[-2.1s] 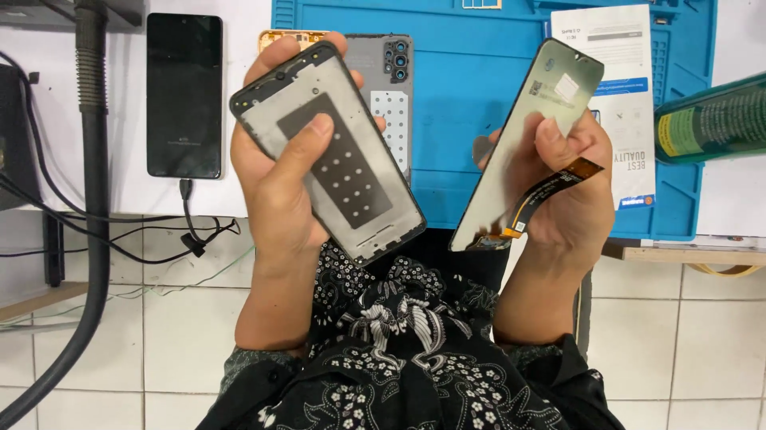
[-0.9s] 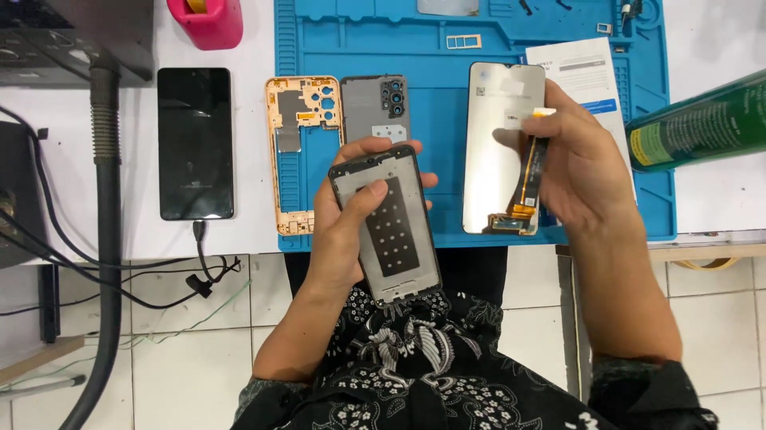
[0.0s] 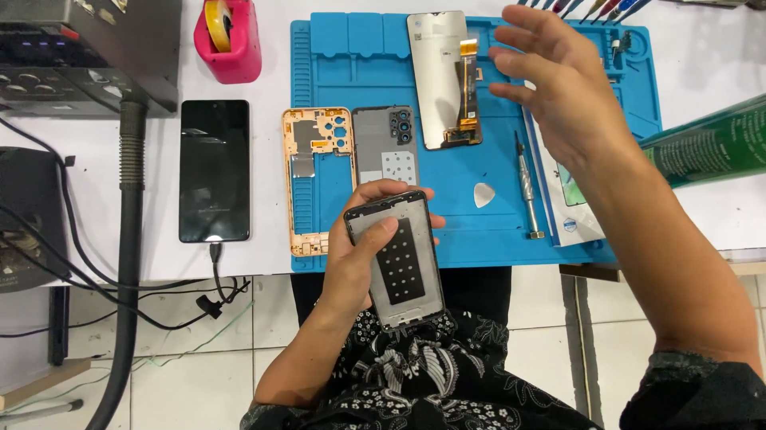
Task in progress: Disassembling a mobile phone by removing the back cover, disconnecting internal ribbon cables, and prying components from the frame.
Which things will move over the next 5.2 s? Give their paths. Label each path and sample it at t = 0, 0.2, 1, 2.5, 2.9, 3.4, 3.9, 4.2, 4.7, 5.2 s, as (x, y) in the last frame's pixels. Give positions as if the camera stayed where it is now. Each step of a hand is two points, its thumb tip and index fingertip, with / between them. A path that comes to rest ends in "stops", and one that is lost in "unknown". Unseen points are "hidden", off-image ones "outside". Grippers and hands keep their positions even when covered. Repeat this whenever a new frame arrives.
black and silver phone chassis: (395, 259) (396, 254) (375, 175) (465, 259) (460, 252) (456, 250) (459, 256) (463, 254) (384, 188) (392, 197)
red-handled screwdriver: hidden hidden hidden hidden hidden hidden outside outside (559, 199) (517, 251)
left hand: (395, 221)/(404, 194) (397, 217)/(404, 189) (320, 142)/(297, 80) (440, 199)/(511, 227) (437, 196)/(507, 207) (434, 195)/(504, 205) (439, 200)/(502, 204) (441, 198)/(505, 202) (324, 192)/(383, 129) (358, 251)/(352, 144)
right hand: (501, 61)/(504, 13) (545, 123)/(532, 101) (479, 240)/(457, 190) (538, 187)/(498, 181) (574, 34)/(581, 24) (548, 6)/outside outside (559, 1)/outside (571, 242)/(571, 235) (476, 261)/(468, 254)

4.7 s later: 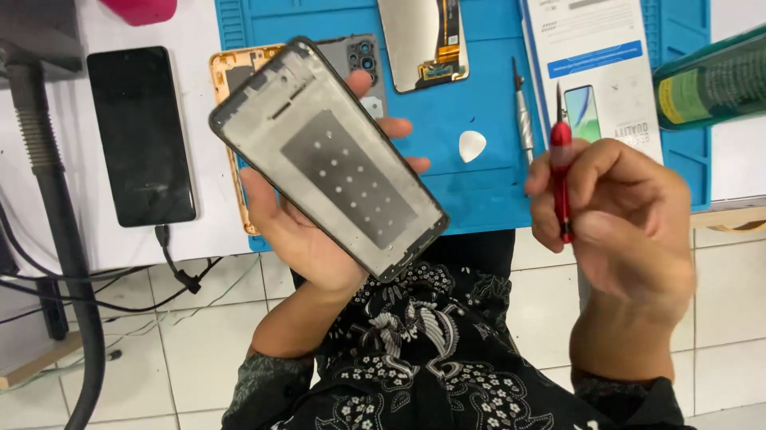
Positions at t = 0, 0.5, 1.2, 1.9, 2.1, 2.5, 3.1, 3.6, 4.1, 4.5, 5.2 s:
black and silver phone chassis: (330, 160) (345, 170) (443, 259) (457, 257) (457, 245) (457, 232) (456, 236) stops
red-handled screwdriver: (561, 161) (509, 224) (573, 194) (487, 191) (483, 181) (481, 171) (479, 173) (477, 173) (477, 173) (472, 169) (471, 177)
left hand: (245, 175)/(325, 78) (286, 253)/(290, 102) (437, 202)/(514, 220) (449, 211)/(480, 148) (452, 205)/(488, 147) (453, 198)/(488, 144) (456, 205)/(490, 147) (458, 204)/(488, 148) (460, 211)/(488, 151) (450, 202)/(483, 144) (449, 201)/(479, 138)
right hand: (573, 218)/(574, 209) (458, 237)/(449, 228) (520, 199)/(514, 227) (507, 233)/(492, 181) (510, 215)/(487, 169) (511, 212)/(487, 160) (505, 214)/(483, 163) (502, 209)/(479, 161) (514, 200)/(481, 164) (508, 186)/(482, 162) (483, 192)/(475, 161)

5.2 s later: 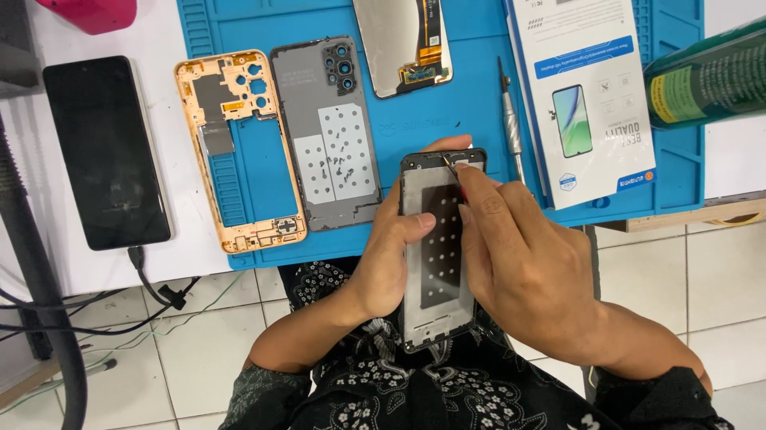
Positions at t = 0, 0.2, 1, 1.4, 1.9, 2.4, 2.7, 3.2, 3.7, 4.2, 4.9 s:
red-handled screwdriver: (460, 186) (457, 185) (451, 177) (448, 177) (444, 175) (441, 174) stops
left hand: (437, 217)/(467, 144) (433, 215)/(463, 144) (433, 227)/(461, 150) (430, 226)/(460, 151) (430, 228)/(456, 148) (426, 225)/(451, 149) stops
right hand: (473, 201)/(463, 170) (472, 199)/(460, 170) (469, 196)/(459, 168) (480, 198)/(457, 171) (480, 203)/(450, 168) stops

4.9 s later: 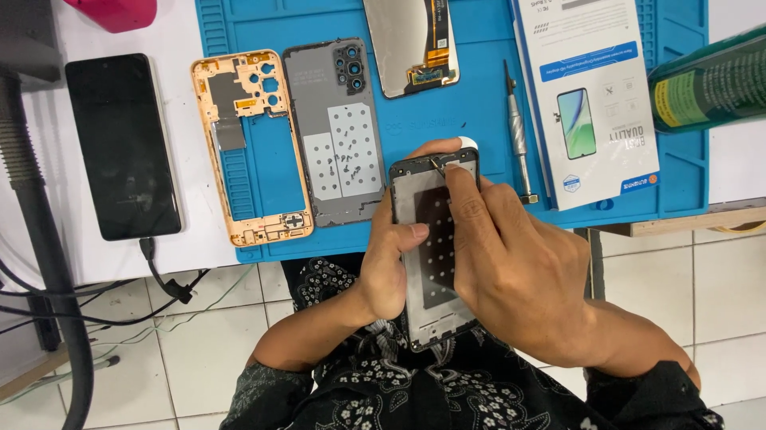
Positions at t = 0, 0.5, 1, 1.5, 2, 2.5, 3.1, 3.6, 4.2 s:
red-handled screwdriver: (443, 174) (444, 180) (447, 179) (448, 179) (443, 177) (443, 176) (452, 176) stops
left hand: (431, 222)/(456, 148) (431, 229)/(459, 149) (430, 232)/(462, 151) (426, 231)/(461, 150) (426, 229)/(458, 151) (426, 229)/(461, 152) (430, 228)/(466, 154) stops
right hand: (482, 198)/(453, 169) (485, 201)/(453, 170) (488, 205)/(457, 173) (488, 200)/(459, 170) (479, 200)/(452, 169) (482, 189)/(455, 170) (500, 189)/(460, 169) (514, 192)/(473, 172) (517, 193)/(468, 172)

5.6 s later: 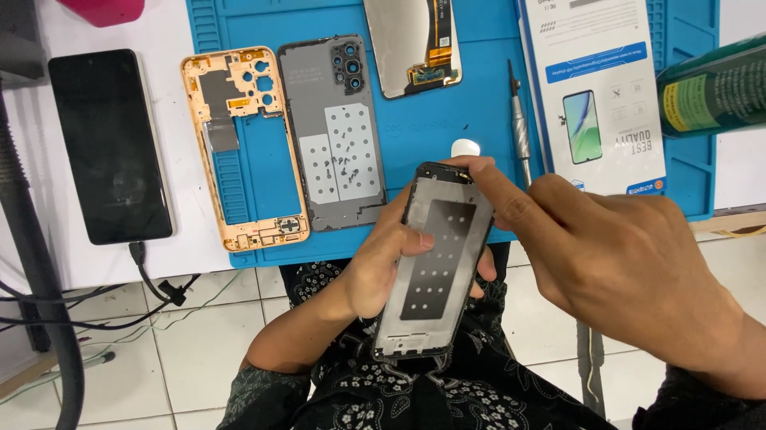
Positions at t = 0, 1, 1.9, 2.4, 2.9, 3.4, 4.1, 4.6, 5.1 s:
red-handled screwdriver: (473, 180) (472, 182) (468, 183) (500, 191) (534, 150) (554, 152) (455, 174) (486, 216) (484, 219)
left hand: (436, 239)/(473, 162) (447, 245)/(483, 180) (449, 244)/(484, 208) (440, 240)/(490, 160) (440, 230)/(485, 158) (434, 229)/(481, 154) (436, 232)/(468, 151) (432, 232)/(454, 148) (427, 239)/(457, 153)
right hand: (528, 223)/(475, 173) (534, 232)/(481, 178) (516, 233)/(475, 184) (526, 204)/(460, 168) (531, 166)/(518, 118) (518, 164)/(573, 196) (505, 223)/(463, 172) (485, 199)/(449, 159) (486, 202)/(449, 162)

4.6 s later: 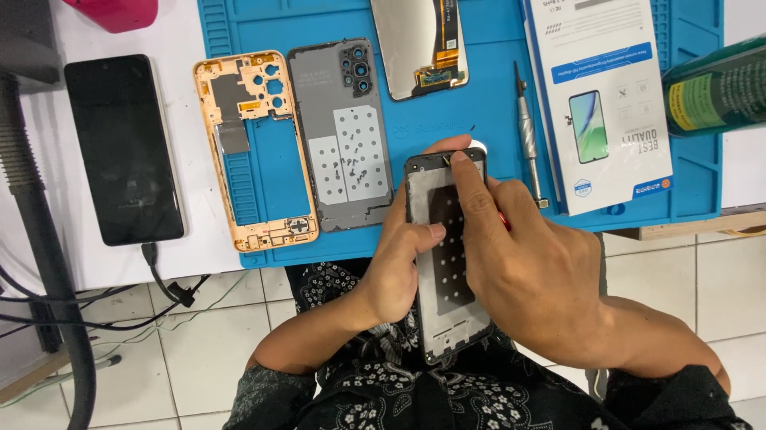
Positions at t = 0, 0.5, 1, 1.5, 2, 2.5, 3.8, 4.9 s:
red-handled screwdriver: (497, 213) (495, 215) (456, 172) (451, 172) (453, 172) (452, 172) (451, 174) hidden
left hand: (445, 228)/(465, 146) (439, 235)/(469, 151) (439, 232)/(471, 154) (438, 228)/(470, 156) (440, 231)/(472, 156) (439, 231)/(472, 154) (438, 237)/(473, 159) (440, 235)/(478, 159)
right hand: (496, 196)/(460, 156) (497, 199)/(459, 160) (509, 195)/(463, 166) (508, 189)/(459, 168) (518, 195)/(461, 164) (513, 191)/(462, 166) (499, 200)/(460, 167) (518, 209)/(496, 162)

